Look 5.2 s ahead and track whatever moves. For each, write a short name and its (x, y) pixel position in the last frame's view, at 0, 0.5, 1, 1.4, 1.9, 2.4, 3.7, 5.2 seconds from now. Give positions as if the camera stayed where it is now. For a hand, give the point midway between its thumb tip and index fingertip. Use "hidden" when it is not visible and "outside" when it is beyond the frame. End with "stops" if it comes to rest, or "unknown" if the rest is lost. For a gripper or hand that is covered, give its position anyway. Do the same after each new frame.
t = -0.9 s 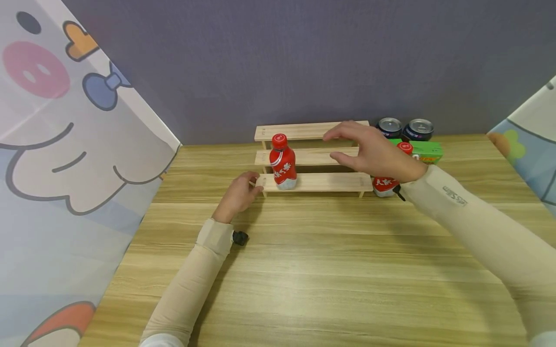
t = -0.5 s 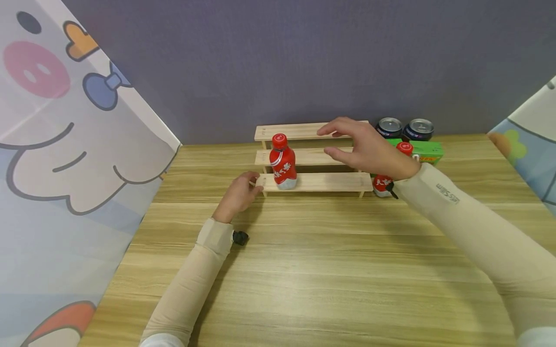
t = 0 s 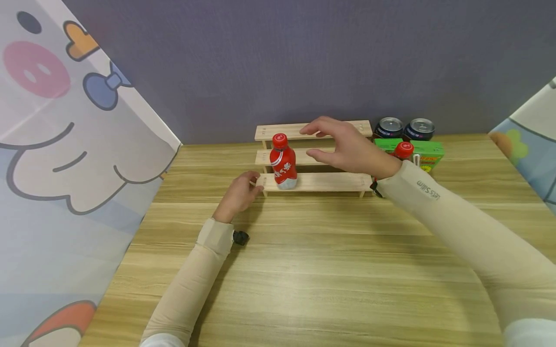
red drink bottle with red cap: (283, 164) (283, 164) (283, 164) (283, 163) (282, 164) (283, 164) (295, 162) (353, 166)
right hand: (305, 144) (283, 145) (275, 143) (274, 142) (273, 143) (273, 143) (290, 140) (359, 141)

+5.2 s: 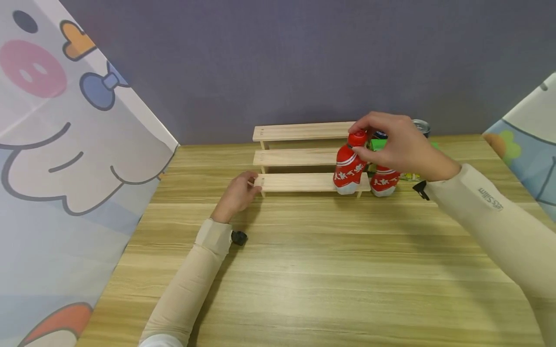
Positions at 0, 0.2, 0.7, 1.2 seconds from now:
red drink bottle with red cap: (350, 166) (357, 170) (380, 180) (413, 192)
right hand: (356, 142) (365, 148) (393, 159) (431, 173)

